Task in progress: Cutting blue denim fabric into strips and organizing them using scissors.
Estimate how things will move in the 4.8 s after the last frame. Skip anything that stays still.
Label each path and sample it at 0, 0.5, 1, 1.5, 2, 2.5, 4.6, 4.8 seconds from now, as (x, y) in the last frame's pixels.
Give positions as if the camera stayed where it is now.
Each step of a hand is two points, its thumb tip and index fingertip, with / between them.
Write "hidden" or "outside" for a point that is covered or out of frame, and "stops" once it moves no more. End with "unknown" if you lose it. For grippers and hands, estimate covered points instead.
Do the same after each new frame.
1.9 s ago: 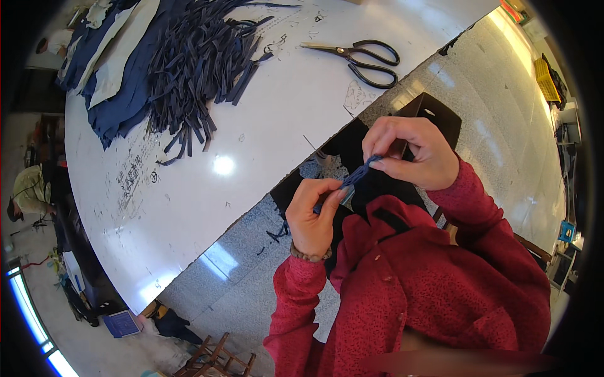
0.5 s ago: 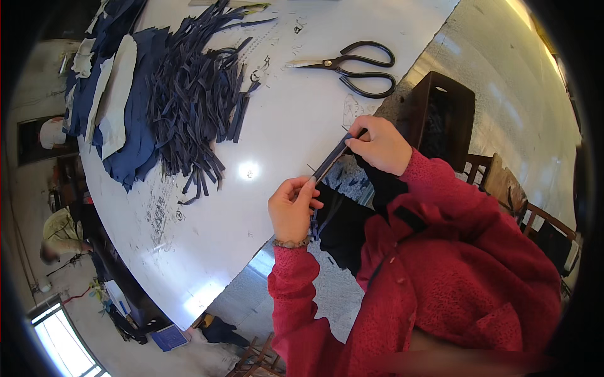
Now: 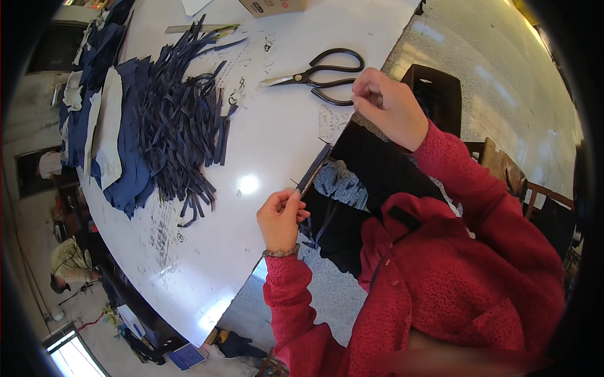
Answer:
black-handled scissors: (305, 77) (303, 77) (307, 82) (355, 187) (351, 185) (352, 185) (337, 210) (337, 209)
bunch of long blue denim strips: (312, 171) (308, 173) (307, 171) (306, 173) (307, 171) (305, 173) (303, 186) (303, 189)
right hand: (358, 102)/(361, 91) (345, 79)/(332, 64) (346, 80)/(320, 61) (358, 206)/(359, 191) (351, 196)/(348, 194) (350, 196)/(349, 196) (338, 225)/(345, 206) (336, 222)/(347, 205)

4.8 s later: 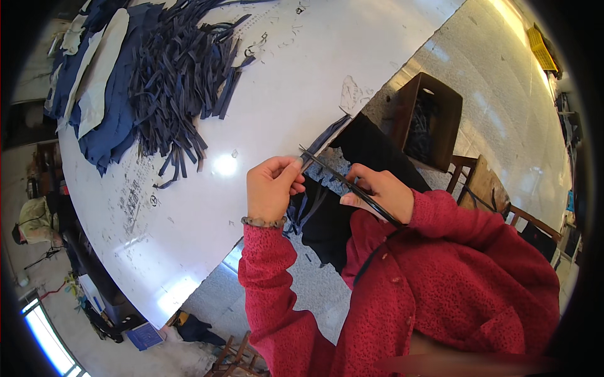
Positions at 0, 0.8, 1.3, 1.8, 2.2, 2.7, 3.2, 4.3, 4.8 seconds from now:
black-handled scissors: (348, 185) (388, 138) (365, 110) (362, 103) (361, 99) (359, 102) (356, 97) (357, 160) (357, 163)
bunch of long blue denim strips: (308, 160) (325, 176) (348, 161) (332, 167) (328, 165) (326, 160) (326, 153) (315, 146) (312, 146)
pair of short denim strips: hidden (319, 118) (261, 58) stops
left hand: (298, 161)/(300, 162) (323, 148)/(322, 149) (340, 157)/(340, 154) (310, 183)/(315, 180) (320, 186)/(307, 176) (306, 177)/(299, 169) (303, 174)/(304, 168) (299, 165)/(295, 163) (293, 165)/(291, 162)
right hand: (343, 200)/(352, 185) (397, 165)/(382, 145) (360, 152)/(358, 117) (359, 142)/(354, 105) (357, 132)/(353, 103) (356, 136)/(353, 106) (354, 125)/(353, 98) (354, 178)/(361, 156) (354, 178)/(356, 167)

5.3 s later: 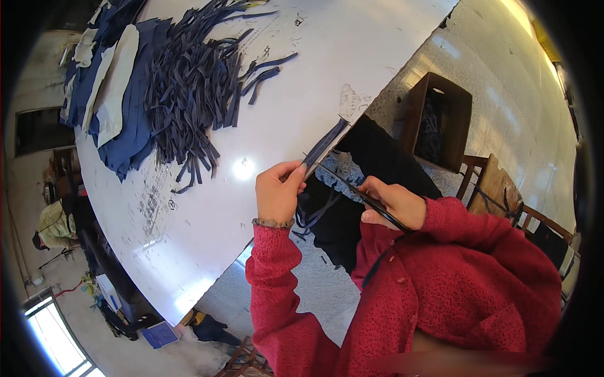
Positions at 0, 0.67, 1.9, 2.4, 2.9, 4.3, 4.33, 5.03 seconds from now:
black-handled scissors: (357, 191) (346, 189) (377, 115) (356, 136) (370, 115) (345, 149) (345, 148) (349, 143)
bunch of long blue denim strips: (313, 156) hidden (322, 167) (351, 175) (345, 180) (345, 186) stops
right hand: (362, 219)/(365, 194) (340, 209)/(351, 190) (365, 152)/(366, 123) (357, 173)/(348, 140) (368, 156)/(358, 120) (352, 187)/(338, 152) stops

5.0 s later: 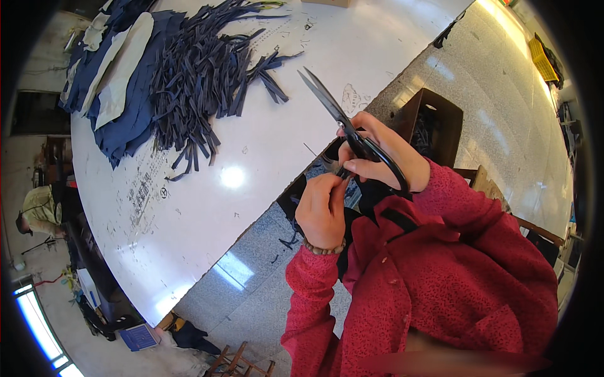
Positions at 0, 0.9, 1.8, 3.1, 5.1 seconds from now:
black-handled scissors: (351, 132) (347, 143) (342, 159) (359, 117) (362, 154)
bunch of long blue denim strips: (343, 174) (345, 180) (345, 177) (335, 164) (321, 148)
left hand: (338, 180)/(336, 180) (338, 187)/(334, 183) (346, 185)/(333, 173) (313, 186)/(312, 181) (304, 163)/(303, 163)
right hand: (349, 171)/(343, 138) (353, 175)/(345, 144) (356, 178)/(339, 148) (358, 148)/(356, 118) (362, 162)/(360, 165)

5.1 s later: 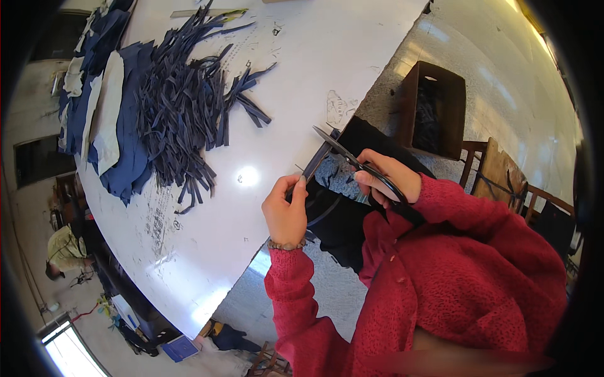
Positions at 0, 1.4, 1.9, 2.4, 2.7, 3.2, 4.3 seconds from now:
black-handled scissors: (357, 163) (348, 196) (367, 159) (344, 136) (344, 147) (357, 137) (324, 189)
bunch of long blue denim strips: (315, 162) (309, 185) (324, 175) (333, 178) (340, 185) (347, 184) (341, 208)
small bundle of short denim strips: hidden (321, 144) (316, 137) (260, 135) stops
left hand: (299, 181)/(300, 180) (302, 177)/(303, 177) (312, 164)/(313, 165) (325, 179)/(327, 173) (336, 186)/(339, 182) (329, 203)/(331, 193) (349, 216)/(346, 210)
right hand: (357, 175)/(357, 173) (338, 213)/(354, 198) (375, 188)/(368, 163) (344, 176)/(339, 141) (349, 180)/(341, 150) (369, 170)/(355, 138) (347, 206)/(325, 186)

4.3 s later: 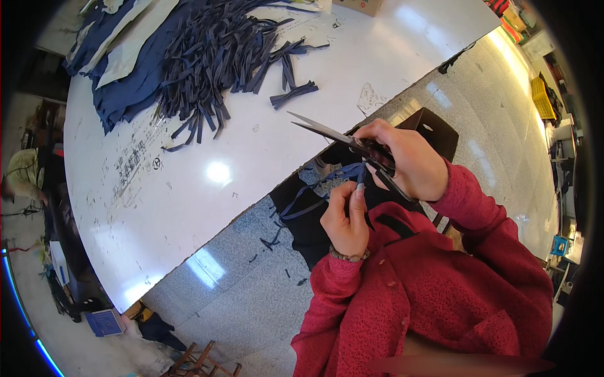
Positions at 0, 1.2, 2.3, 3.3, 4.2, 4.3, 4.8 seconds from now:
black-handled scissors: (357, 144) (371, 154) (385, 99) (355, 96) (366, 151) (368, 150) (364, 183)
bunch of long blue denim strips: (359, 176) (361, 178) (355, 146) (329, 142) (328, 139) (330, 139) (322, 147)
left hand: (357, 193)/(355, 187) (352, 185)/(345, 181) (330, 167)/(331, 159) (314, 150)/(310, 151) stops
right hand: (371, 168)/(361, 140) (378, 175)/(367, 143) (382, 127)/(383, 102) (364, 123)/(370, 95) (359, 159)/(365, 155) (360, 158)/(367, 153) (367, 203)/(367, 187)

